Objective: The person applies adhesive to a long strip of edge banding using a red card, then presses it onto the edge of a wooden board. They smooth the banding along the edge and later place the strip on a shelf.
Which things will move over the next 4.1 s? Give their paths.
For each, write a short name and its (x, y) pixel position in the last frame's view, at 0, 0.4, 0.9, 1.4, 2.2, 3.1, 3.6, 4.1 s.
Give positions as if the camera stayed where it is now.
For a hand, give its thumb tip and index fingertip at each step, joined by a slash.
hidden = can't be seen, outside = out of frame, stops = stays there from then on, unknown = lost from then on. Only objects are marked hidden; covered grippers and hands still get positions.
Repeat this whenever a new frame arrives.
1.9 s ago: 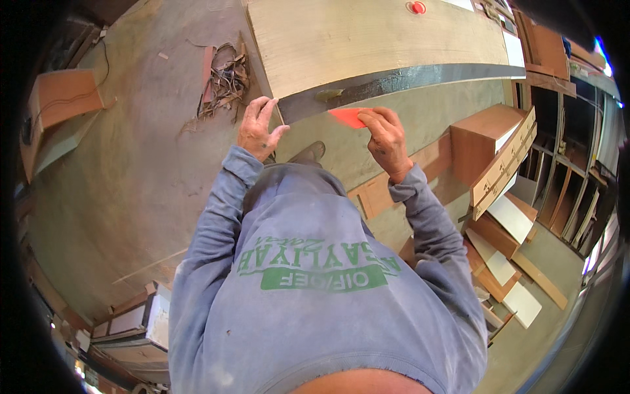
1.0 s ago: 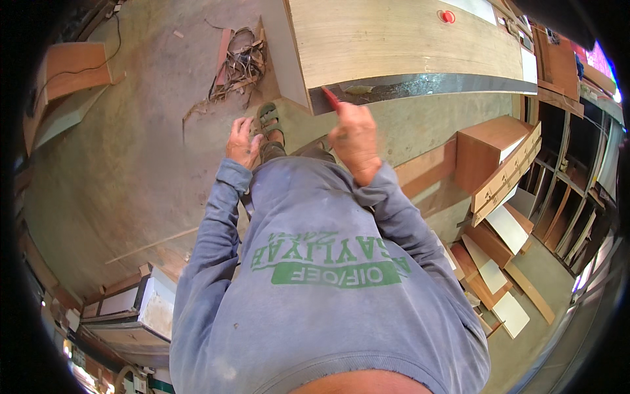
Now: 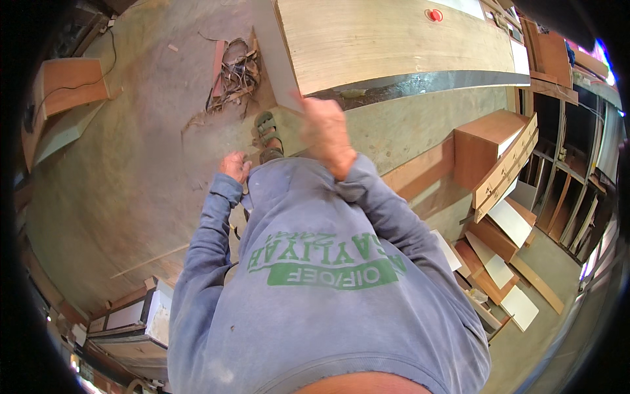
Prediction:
red plastic spreader card: (298, 98) (358, 108) (386, 101) (359, 120) (417, 93) (462, 95) (469, 79) (476, 82)
long dark edge banding strip: (413, 84) (413, 84) (413, 84) (413, 84) (413, 84) (429, 76) stops
left hand: (248, 163)/(243, 157) (260, 155)/(254, 146) (309, 126)/(297, 90) (305, 124)/(295, 94) (294, 127)/(289, 97) (273, 128)/(268, 97) (281, 128)/(272, 105) (281, 129)/(276, 100)
right hand: (309, 118)/(302, 108) (377, 120)/(371, 109) (398, 110)/(394, 107) (368, 134)/(369, 126) (426, 98)/(426, 96) (473, 99)/(470, 93) (473, 91)/(471, 78) (481, 86)/(481, 84)

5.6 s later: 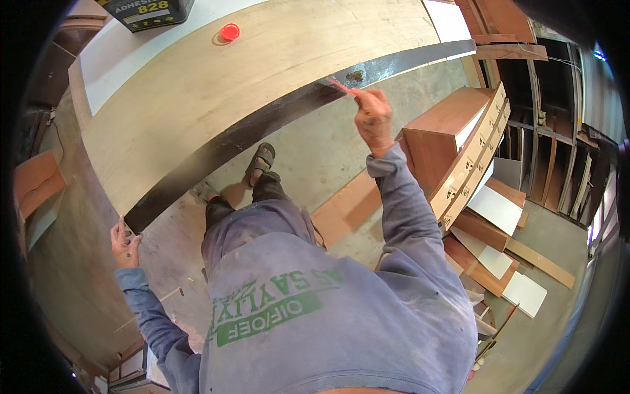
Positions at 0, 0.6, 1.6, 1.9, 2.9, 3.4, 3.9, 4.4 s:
red plastic spreader card: (341, 87) (328, 86) (404, 66) (388, 62) (235, 117) (140, 196) (369, 69) (390, 65)
long dark edge banding strip: (305, 99) (277, 114) (269, 115) (308, 96) (285, 106) (264, 118) (303, 96) (312, 95)
left hand: (136, 240)/(120, 215) (138, 237)/(124, 214) (132, 238)/(117, 214) (129, 241)/(113, 217) (133, 235)/(119, 213) (134, 233)/(117, 211) (125, 252)/(98, 223) (120, 251)/(100, 224)
right hand: (362, 95)/(356, 89) (338, 91)/(336, 86) (403, 68)/(402, 58) (392, 68)/(391, 63) (255, 131)/(250, 127) (156, 197)/(152, 189) (384, 76)/(380, 69) (396, 81)/(391, 74)

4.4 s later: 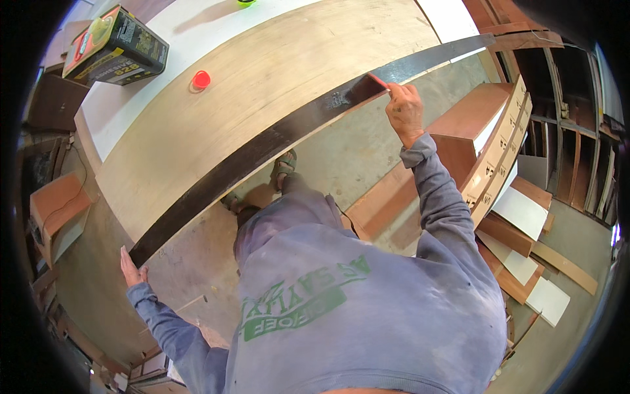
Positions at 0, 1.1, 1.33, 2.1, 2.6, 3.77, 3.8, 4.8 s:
red plastic spreader card: (379, 82) (200, 192) (149, 255) (162, 228) (328, 107) (443, 96) (442, 96) (446, 167)
long dark edge banding strip: (310, 116) (235, 167) (196, 208) (163, 247) (314, 116) (403, 84) stops
left hand: (142, 268)/(122, 246) (145, 265)/(132, 249) (136, 256)/(136, 244) (160, 247)/(138, 230) (144, 265)/(132, 239) (313, 136)/(308, 104) (307, 138)/(302, 107) (95, 75)/(94, 65)
right hand: (387, 98)/(381, 92) (219, 203)/(211, 200) (160, 245)/(150, 246) (170, 227)/(165, 226) (345, 112)/(343, 109) (448, 99)/(444, 92) (448, 99)/(444, 92) (445, 176)/(449, 170)

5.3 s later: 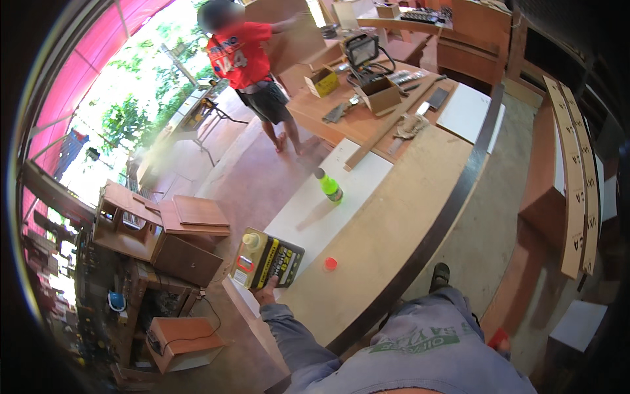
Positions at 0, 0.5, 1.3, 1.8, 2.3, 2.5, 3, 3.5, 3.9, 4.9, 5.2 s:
red plastic spreader card: (499, 340) (518, 263) (528, 241) (525, 255) stops
black and yellow adhesive can: (268, 261) (264, 253) (461, 161) (468, 151) (470, 148) (469, 148) (471, 147) (472, 146) stops
left hand: (272, 276)/(250, 269) (259, 264)/(226, 250) (452, 197)/(429, 157) (453, 183)/(443, 138) (454, 176)/(448, 132) (454, 176)/(446, 132) (456, 173)/(449, 130) (458, 173)/(450, 129) (461, 171)/(451, 128) (461, 166)/(454, 124) (461, 166)/(453, 124)
right hand: (501, 342)/(504, 342) (521, 266)/(522, 260) (532, 240)/(531, 238) (528, 255)/(528, 252) (527, 260)/(527, 256) (527, 259)/(527, 255) (525, 263)/(525, 262) (526, 262)/(526, 257) stops

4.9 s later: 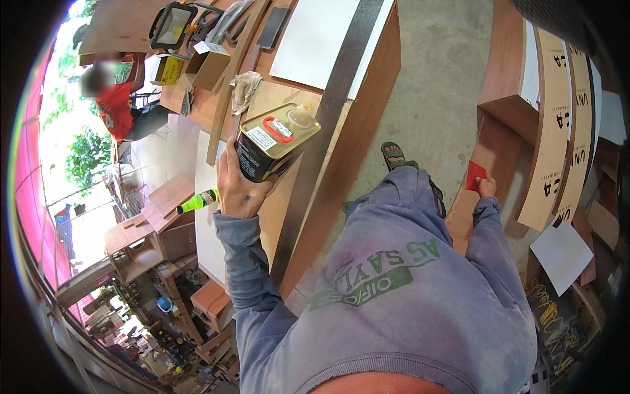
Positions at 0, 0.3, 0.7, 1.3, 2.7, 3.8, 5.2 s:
red plastic spreader card: (475, 175) (474, 177) (475, 175) (481, 165) (277, 221) (306, 232) (308, 197)
black and yellow adhesive can: (276, 141) (275, 141) (272, 145) (260, 190) (238, 266) (223, 234) (244, 246)
left hand: (268, 178)/(232, 136) (267, 177)/(231, 136) (267, 181)/(229, 141) (266, 216)/(225, 185) (251, 272)/(213, 258) (249, 254)/(227, 251) (288, 276)/(273, 265)
right hand: (478, 178)/(480, 170) (477, 179)/(480, 171) (478, 178)/(479, 171) (483, 168)/(483, 161) (285, 226)/(278, 217) (320, 230)/(308, 230) (323, 188)/(308, 193)

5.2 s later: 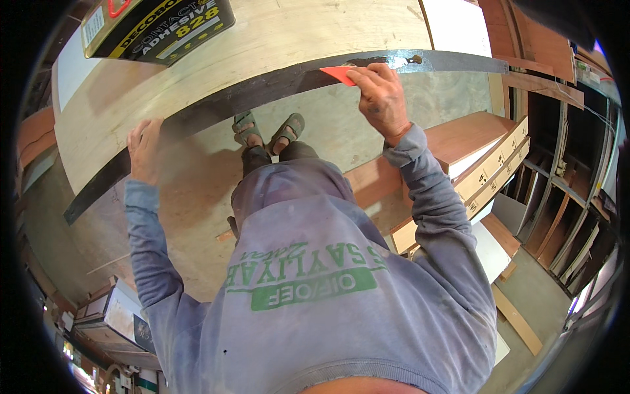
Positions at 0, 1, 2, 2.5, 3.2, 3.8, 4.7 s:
red plastic spreader card: (340, 74) (331, 94) (249, 110) (316, 73) (235, 94) (162, 140) (402, 98)
left hand: (161, 146)/(161, 115) (179, 142)/(176, 105) (197, 136)/(189, 100) (198, 136)/(190, 97) (144, 160)/(125, 137) (150, 161)/(135, 128) (174, 149)/(161, 110)
right hand: (368, 84)/(353, 72) (351, 99)/(339, 89) (277, 112)/(258, 103) (329, 88)/(322, 81) (245, 97)/(239, 87) (178, 160)/(174, 154) (412, 114)/(407, 100)

